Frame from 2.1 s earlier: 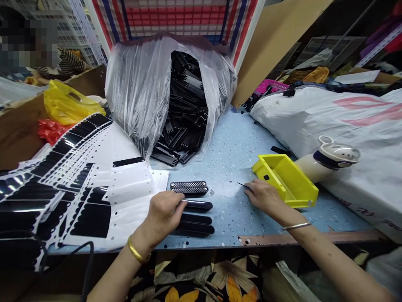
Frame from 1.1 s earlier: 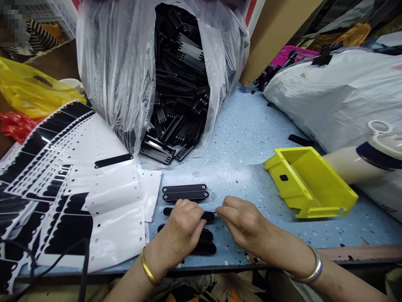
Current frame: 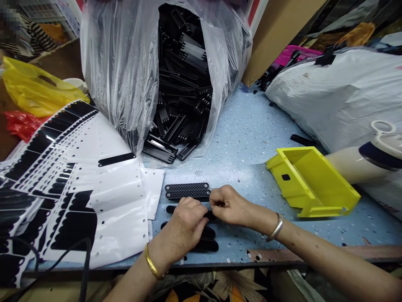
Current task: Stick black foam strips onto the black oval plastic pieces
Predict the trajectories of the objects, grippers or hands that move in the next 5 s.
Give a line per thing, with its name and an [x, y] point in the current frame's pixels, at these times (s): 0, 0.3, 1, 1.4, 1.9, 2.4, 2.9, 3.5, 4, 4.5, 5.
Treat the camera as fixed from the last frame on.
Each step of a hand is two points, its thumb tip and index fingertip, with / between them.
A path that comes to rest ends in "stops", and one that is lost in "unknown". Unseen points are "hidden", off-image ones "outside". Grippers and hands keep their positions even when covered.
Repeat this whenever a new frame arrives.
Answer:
thin black pick tool: [215, 207] [215, 207] hidden hidden [214, 209] hidden hidden [245, 189] [250, 191] stops
black foam strip: [207, 214] [207, 214] [207, 214] [207, 214] [207, 214] [207, 214] [207, 214] [207, 214] [206, 217] [191, 214] [192, 213]
left hand: [204, 216]/[207, 222] [204, 216]/[207, 222] [204, 216]/[205, 224] [204, 215]/[206, 223] [204, 217]/[207, 221] [203, 213]/[205, 224] [204, 217]/[208, 222] [205, 216]/[208, 222] [197, 217]/[205, 217] [170, 221]/[185, 219] [170, 221]/[183, 220]
right hand: [217, 210]/[216, 216] [223, 204]/[222, 215] [230, 216]/[222, 226] [219, 211]/[217, 218] [221, 204]/[221, 215] [222, 221]/[217, 228] [218, 210]/[219, 213] [243, 198]/[237, 196] [212, 214]/[217, 217] stops

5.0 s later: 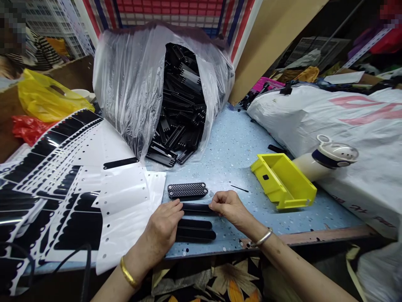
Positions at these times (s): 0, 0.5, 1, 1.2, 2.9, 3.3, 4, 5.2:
white backing sheet: [124, 210] [124, 210] [124, 210] [124, 210] [130, 216] [130, 217] [109, 233] [76, 224]
black foam strip: [121, 163] [121, 163] [121, 163] [121, 163] [121, 163] [118, 173] [110, 185] hidden
left hand: [175, 215]/[186, 213] [174, 215]/[186, 214] [174, 217]/[187, 215] [174, 217]/[187, 215] [115, 187]/[118, 190] [106, 205]/[110, 196] [49, 209]/[70, 217] [88, 225]/[97, 239]
right hand: [211, 206]/[213, 209] [210, 204]/[213, 208] [204, 202]/[209, 208] [199, 204]/[207, 209] [169, 206]/[165, 208] [121, 196]/[120, 176] [118, 179]/[100, 183] [77, 230]/[98, 234]

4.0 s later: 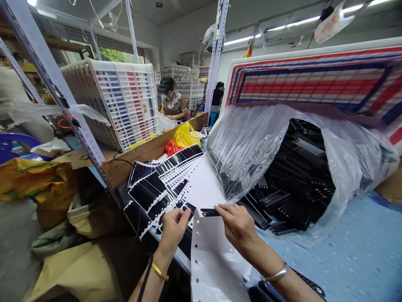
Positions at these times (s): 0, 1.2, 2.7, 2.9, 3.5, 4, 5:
white backing sheet: [215, 256] [213, 233] [217, 264] [218, 264] [225, 260] [224, 261] [224, 169]
black foam strip: [210, 212] hidden [218, 236] [216, 234] [210, 239] [212, 236] [174, 209]
left hand: [191, 208]/[192, 219] [221, 241]/[223, 256] [201, 228]/[196, 234] [198, 225]/[190, 223] [211, 235]/[220, 239] [215, 237]/[216, 252] [165, 210]/[164, 211]
right hand: [226, 213]/[212, 208] [217, 239]/[217, 251] [247, 240]/[239, 245] [237, 236]/[235, 247] [212, 240]/[212, 256] [212, 240]/[208, 251] [229, 135]/[228, 136]

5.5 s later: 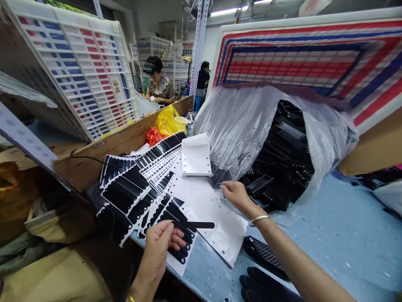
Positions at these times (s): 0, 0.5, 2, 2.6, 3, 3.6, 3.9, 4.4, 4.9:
black foam strip: [192, 225] outside outside outside outside [296, 274] [299, 290] [277, 281] [273, 279]
black oval lattice plastic piece: [267, 259] [267, 259] [267, 259] [267, 259] [267, 259] [269, 266] [269, 279] [275, 284] [271, 284]
left hand: [179, 222]/[179, 227] [266, 282]/[274, 284] outside outside outside [244, 254]/[242, 252] [249, 268]/[249, 264] [251, 270]/[254, 266] [252, 270]/[255, 267]
right hand: [215, 187]/[220, 196] outside unknown

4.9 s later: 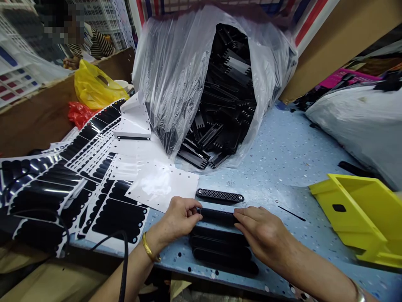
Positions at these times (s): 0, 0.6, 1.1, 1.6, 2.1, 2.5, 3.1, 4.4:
left hand: [201, 216]/[205, 211] [200, 216]/[205, 212] [201, 216]/[205, 212] [199, 215]/[205, 211] [203, 205]/[204, 213] [203, 207]/[205, 214] [204, 209]/[205, 214] [207, 210]/[204, 217]
right hand: [241, 220]/[231, 224] [242, 218]/[233, 226] [242, 218]/[234, 227] [239, 220]/[230, 222] [240, 221]/[232, 227] [238, 221]/[229, 220] [238, 222]/[228, 218] [274, 224]/[264, 219]

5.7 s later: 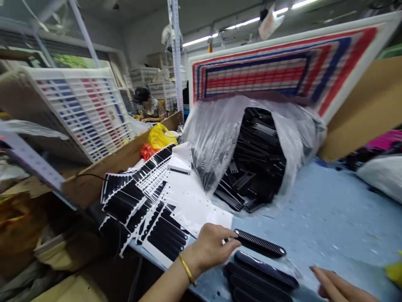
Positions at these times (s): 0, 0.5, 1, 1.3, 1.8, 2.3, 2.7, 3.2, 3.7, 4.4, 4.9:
sheet of black foam strips: [166, 235] [166, 235] [166, 235] [166, 235] [167, 237] [168, 239] [173, 241] [180, 251] [168, 242] stops
black foam strip: hidden hidden hidden hidden [165, 254] [165, 254] [166, 258] [174, 254] [256, 264] [267, 255] [258, 246]
left hand: [230, 238]/[232, 237] [175, 164]/[173, 161] [153, 237]/[157, 221] [138, 280]/[142, 264] [151, 244]/[151, 255] [155, 256]/[155, 260] [159, 251]/[159, 259] [164, 250]/[166, 261] [186, 258]/[188, 264] [259, 244]/[252, 246] [252, 235]/[244, 236]

